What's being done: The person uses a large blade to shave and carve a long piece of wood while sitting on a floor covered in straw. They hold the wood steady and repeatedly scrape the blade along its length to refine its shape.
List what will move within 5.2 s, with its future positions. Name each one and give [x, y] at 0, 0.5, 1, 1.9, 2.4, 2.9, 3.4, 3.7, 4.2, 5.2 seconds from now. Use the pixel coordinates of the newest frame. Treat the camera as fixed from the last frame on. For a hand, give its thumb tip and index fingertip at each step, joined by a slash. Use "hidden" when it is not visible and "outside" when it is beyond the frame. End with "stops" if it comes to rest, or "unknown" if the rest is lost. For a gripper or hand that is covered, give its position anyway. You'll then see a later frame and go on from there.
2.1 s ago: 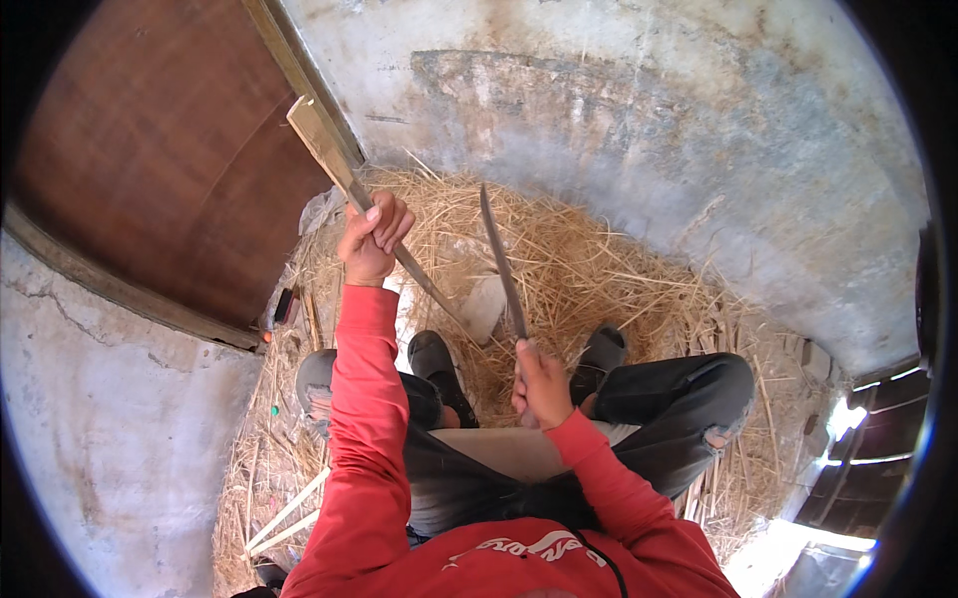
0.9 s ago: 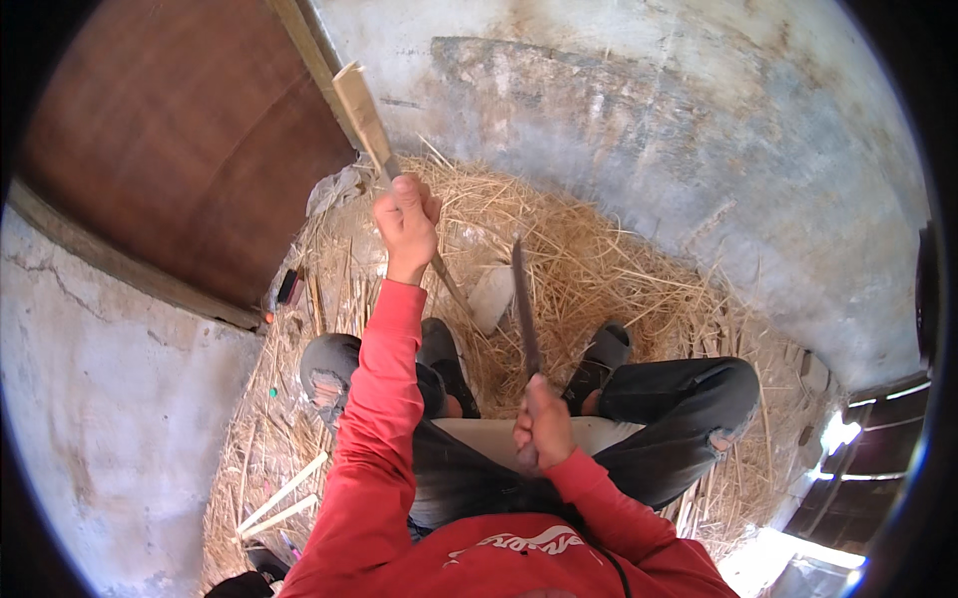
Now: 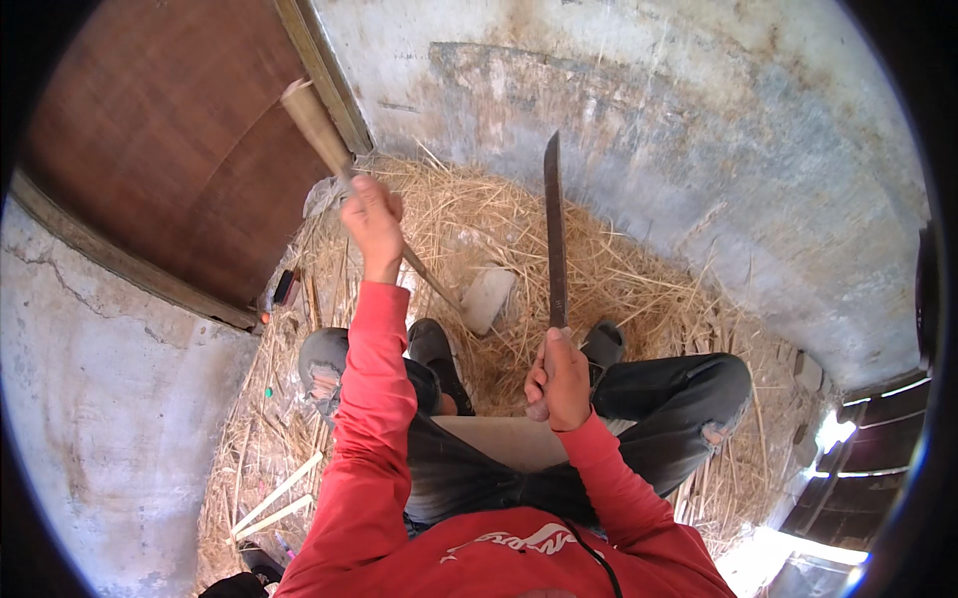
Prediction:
long bamboo strip: [404, 250] [462, 233] [619, 200] [417, 205] [418, 236] [428, 227] [412, 190] [425, 185] [453, 169] [463, 166]
machete with wooden handle: [555, 254] [717, 223] [827, 190] [700, 174] [550, 219] [507, 291] [509, 248] [525, 321] [551, 312] [597, 213]
left hand: [347, 180]/[372, 213] [256, 253]/[294, 243] [388, 200]/[346, 204] [434, 176]/[428, 150] [373, 145]/[401, 183] [347, 142]/[410, 174] [366, 157]/[411, 181] [371, 157]/[417, 175] [419, 140]/[452, 163] [406, 133]/[462, 154]
right hand: [553, 336]/[540, 357] [639, 257]/[643, 259] [688, 184]/[707, 205] [588, 283]/[615, 291] [542, 351]/[554, 352] [505, 376]/[511, 381] [538, 337]/[532, 362] [553, 349]/[536, 383] [557, 357]/[543, 381] [576, 332]/[552, 366]

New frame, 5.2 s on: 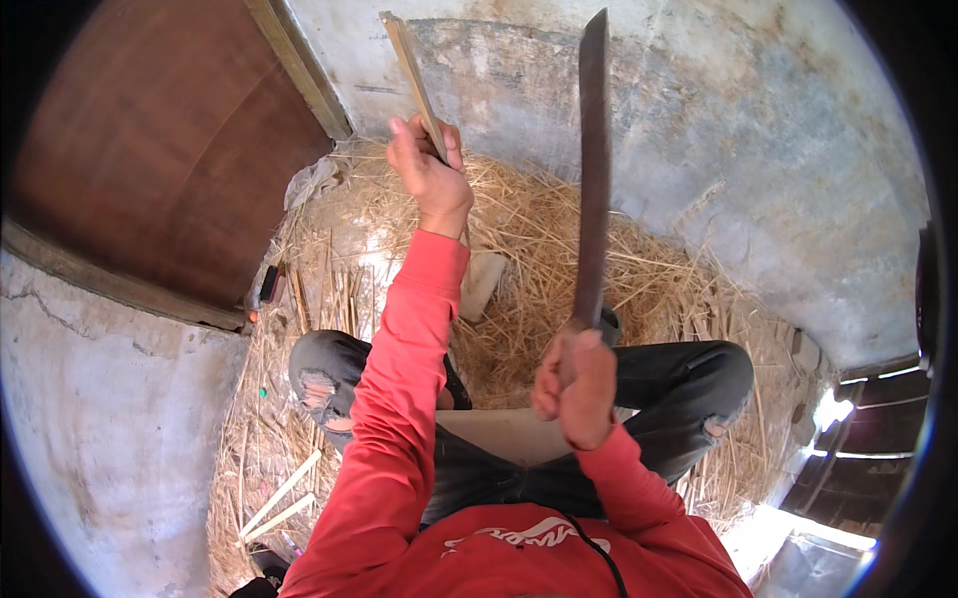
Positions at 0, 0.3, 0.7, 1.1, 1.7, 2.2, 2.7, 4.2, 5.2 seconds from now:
long bamboo strip: [443, 155] [404, 162] [414, 223] [405, 166] [433, 222] [429, 219] [442, 219] [432, 226] [429, 226]
machete with wooden handle: [594, 202] [554, 256] [534, 237] [509, 320] [524, 289] [516, 279] [538, 283] [717, 178] [553, 201]
left hand: [377, 123]/[442, 142] [319, 153]/[401, 152] [295, 173]/[377, 165] [323, 154]/[410, 154] [310, 162]/[393, 163] [313, 159]/[405, 154] [335, 151]/[420, 155] [313, 205]/[372, 211] [303, 174]/[375, 158]
right hand: [575, 333]/[549, 368] [581, 320]/[559, 358] [571, 303]/[549, 347] [532, 360]/[527, 395] [548, 341]/[530, 377] [552, 335]/[532, 380] [566, 327]/[547, 366] [706, 308]/[641, 329] [581, 302]/[551, 342]

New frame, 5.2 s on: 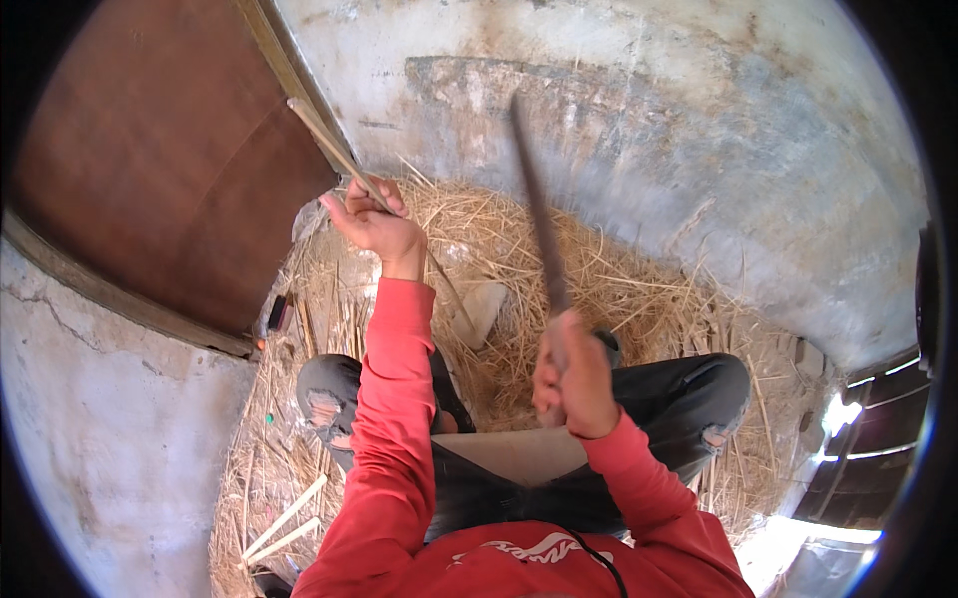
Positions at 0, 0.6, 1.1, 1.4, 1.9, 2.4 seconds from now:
long bamboo strip: [428, 254] [423, 255] [415, 255] [384, 268] [364, 313] [356, 365]
machete with wooden handle: [542, 227] [650, 184] [646, 192] [526, 362] [779, 327] [703, 445]
left hand: [312, 205]/[378, 192] [302, 217]/[372, 197] [297, 218]/[364, 194] [269, 236]/[330, 220] [291, 261]/[310, 284] [262, 355]/[298, 346]
right hand: [571, 320]/[545, 360] [577, 333]/[545, 368] [571, 349]/[536, 373] [537, 394]/[530, 420] [746, 396]/[736, 407] [678, 472]/[693, 475]

